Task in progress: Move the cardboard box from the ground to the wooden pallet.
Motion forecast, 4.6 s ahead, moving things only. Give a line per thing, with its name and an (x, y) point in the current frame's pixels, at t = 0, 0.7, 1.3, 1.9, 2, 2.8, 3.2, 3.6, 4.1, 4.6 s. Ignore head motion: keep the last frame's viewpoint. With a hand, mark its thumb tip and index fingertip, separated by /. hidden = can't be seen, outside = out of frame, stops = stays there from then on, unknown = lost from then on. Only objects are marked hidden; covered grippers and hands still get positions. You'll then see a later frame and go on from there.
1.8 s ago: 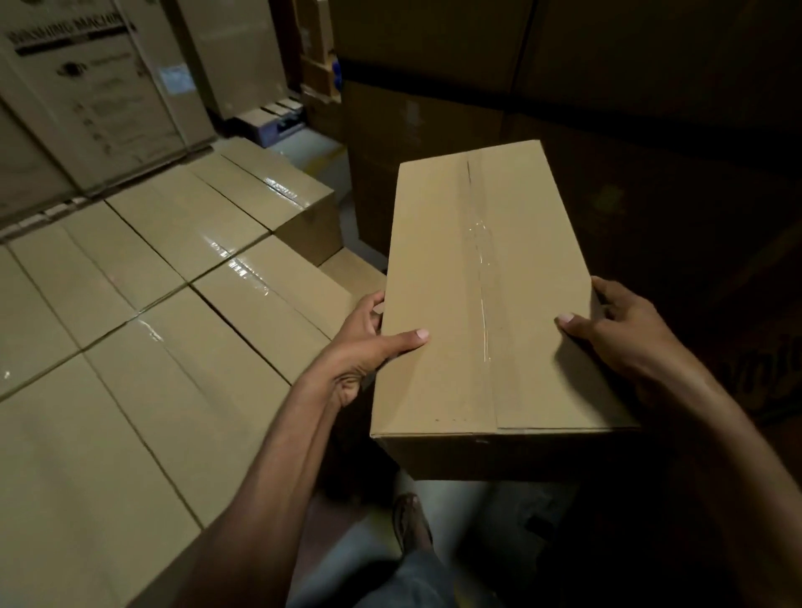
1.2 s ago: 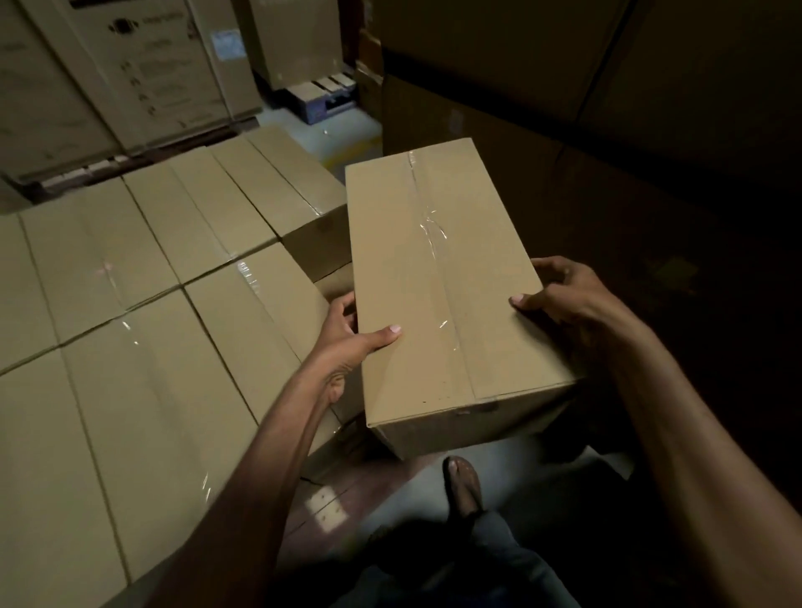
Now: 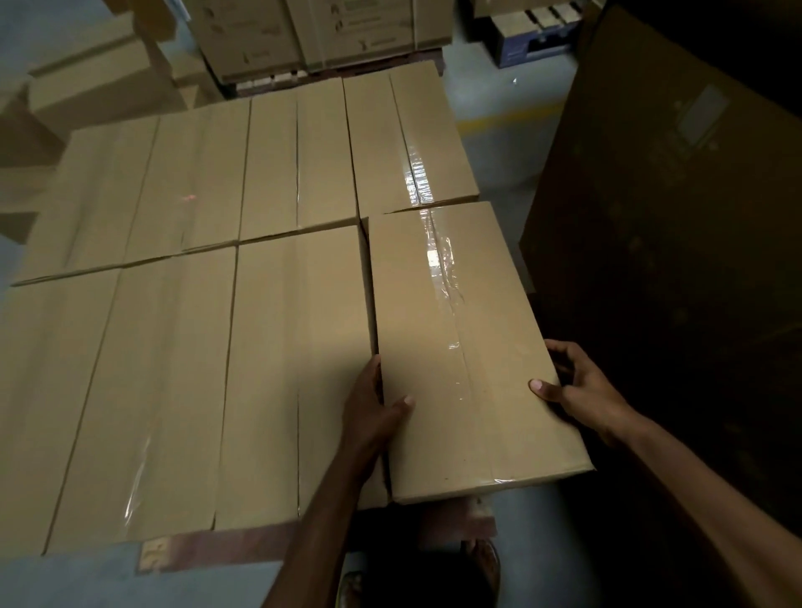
taped cardboard box: (461, 338) (444, 330) (439, 326) (440, 333) (437, 332) (444, 325) stops
left hand: (416, 399)/(391, 357) (398, 416)/(384, 384) (397, 500)/(400, 433) (392, 500)/(397, 437) (391, 504)/(393, 434) (340, 501)/(339, 436) (277, 519)/(277, 452) (244, 483)/(233, 445) (216, 475)/(216, 464) (216, 487)/(216, 472)
right hand: (532, 388)/(540, 349) (504, 369)/(517, 335) (505, 366)/(510, 344) (505, 366)/(513, 346) (501, 376)/(521, 352) (362, 485)/(372, 434) (377, 498)/(362, 440) (354, 471)/(361, 430) (366, 456)/(374, 426) (366, 463)/(372, 434)

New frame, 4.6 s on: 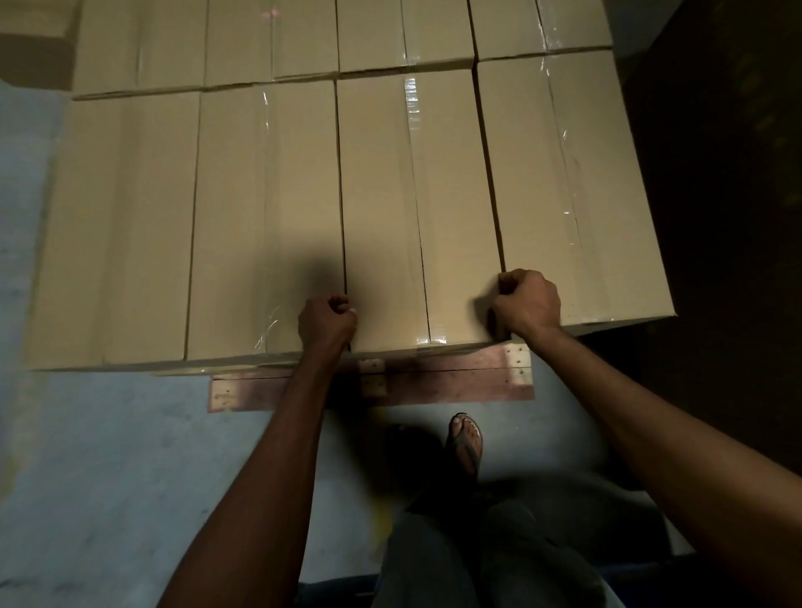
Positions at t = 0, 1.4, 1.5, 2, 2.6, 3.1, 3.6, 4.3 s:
left hand: (353, 314)/(347, 303) (189, 313)/(178, 305) (199, 320)/(178, 306) (330, 359)/(327, 294) (359, 350)/(358, 293) (371, 349)/(363, 299) (416, 328)/(433, 294) (419, 320)/(426, 298)
right hand: (501, 301)/(501, 279) (331, 292)/(341, 292) (329, 291)/(339, 293) (374, 358)/(362, 284) (394, 337)/(369, 278) (392, 356)/(390, 336) (439, 354)/(420, 349) (458, 339)/(429, 323)

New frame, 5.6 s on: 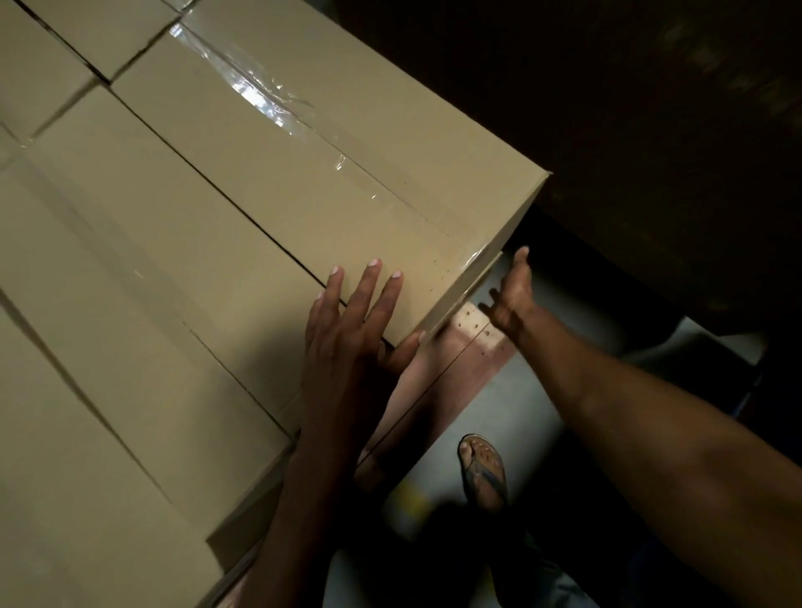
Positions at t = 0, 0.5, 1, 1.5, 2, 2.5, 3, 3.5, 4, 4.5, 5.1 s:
taped cardboard box: (332, 157) (334, 161) (310, 169) stops
taped cardboard box: (69, 489) (69, 489) (69, 489) (69, 489) (69, 489) outside (27, 458) outside outside outside outside
left hand: (412, 331)/(387, 277) (406, 340)/(386, 282) (329, 362)/(303, 322) outside/(84, 572) outside outside outside outside outside outside outside
right hand: (520, 250)/(495, 260) (512, 242)/(474, 248) (443, 306)/(423, 313) outside/(220, 570) (212, 570)/(177, 590) (287, 533)/(261, 538) (287, 497)/(242, 509) (231, 562)/(224, 550) (136, 542)/(156, 513) (148, 524)/(166, 504) outside

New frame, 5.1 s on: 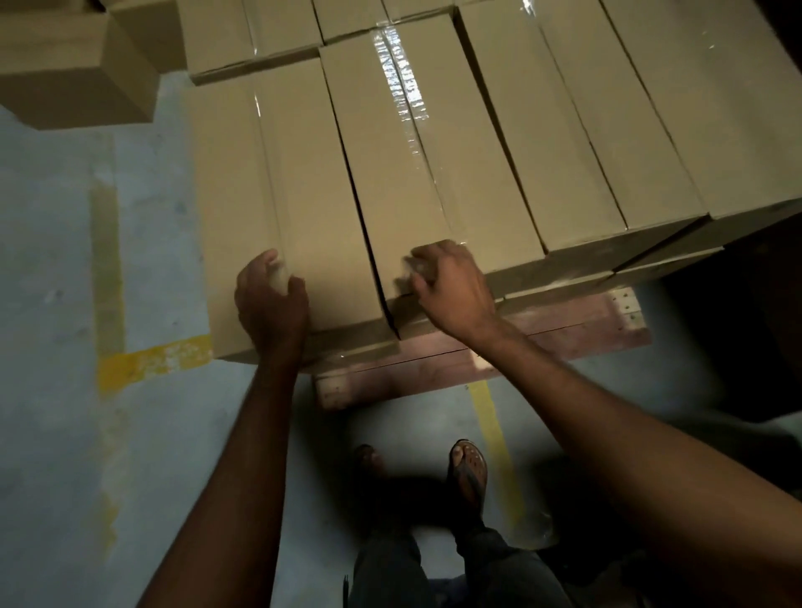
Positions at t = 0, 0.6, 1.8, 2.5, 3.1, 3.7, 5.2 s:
taped cardboard box: (282, 201) (288, 220) (288, 197) (286, 202) (292, 201) stops
left hand: (288, 283)/(262, 258) (327, 338)/(320, 286) (241, 286)/(206, 271) (249, 308)/(227, 284) (103, 239)/(116, 213) (202, 154)/(206, 144) outside
right hand: (403, 279)/(410, 259) (366, 362)/(350, 360) (385, 277)/(399, 259) (360, 297)/(371, 268) (179, 278)/(197, 246) (182, 193)/(216, 160) outside

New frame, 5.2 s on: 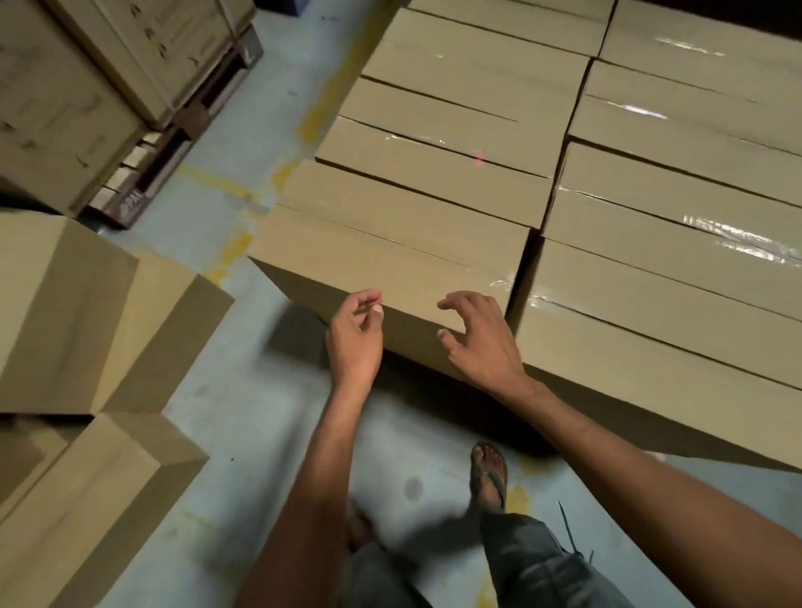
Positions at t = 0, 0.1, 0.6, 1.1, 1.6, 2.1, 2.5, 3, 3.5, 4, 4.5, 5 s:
left hand: (370, 311)/(374, 296) (331, 318)/(336, 301) (271, 243)/(269, 226) (290, 227)/(287, 225) (303, 231)/(291, 210) (469, 339)/(486, 303) (473, 339)/(491, 305) (479, 341)/(495, 308) (457, 317)/(465, 283) (329, 257)/(272, 268) (404, 308)/(386, 298) (567, 352)/(561, 319)
right hand: (439, 332)/(439, 307) (413, 333)/(414, 312) (355, 305)/(367, 281) (395, 325)/(398, 268) (419, 327)/(439, 282) (543, 354)/(531, 370) (538, 345)/(540, 368) (547, 351)/(550, 372) (505, 340)/(506, 365) (433, 303)/(420, 313) (476, 350)/(476, 356) (583, 361)/(604, 348)

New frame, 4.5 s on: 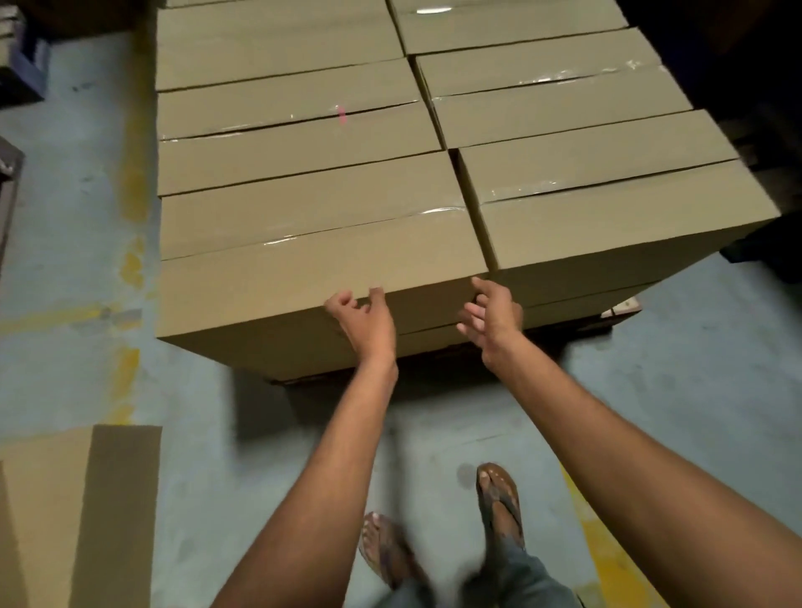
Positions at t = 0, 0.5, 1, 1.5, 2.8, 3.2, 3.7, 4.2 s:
left hand: (374, 287)/(347, 291) (546, 235)/(520, 210) (533, 200)/(509, 172) (512, 195)/(488, 172) (484, 152)/(457, 141) (535, 147)/(500, 117) outside unknown
right hand: (470, 284)/(471, 293) (564, 235)/(570, 215) (678, 152)/(710, 143) (668, 142)/(696, 136) (608, 98)/(642, 89) (609, 175)/(602, 157) (656, 538)/(629, 506) outside

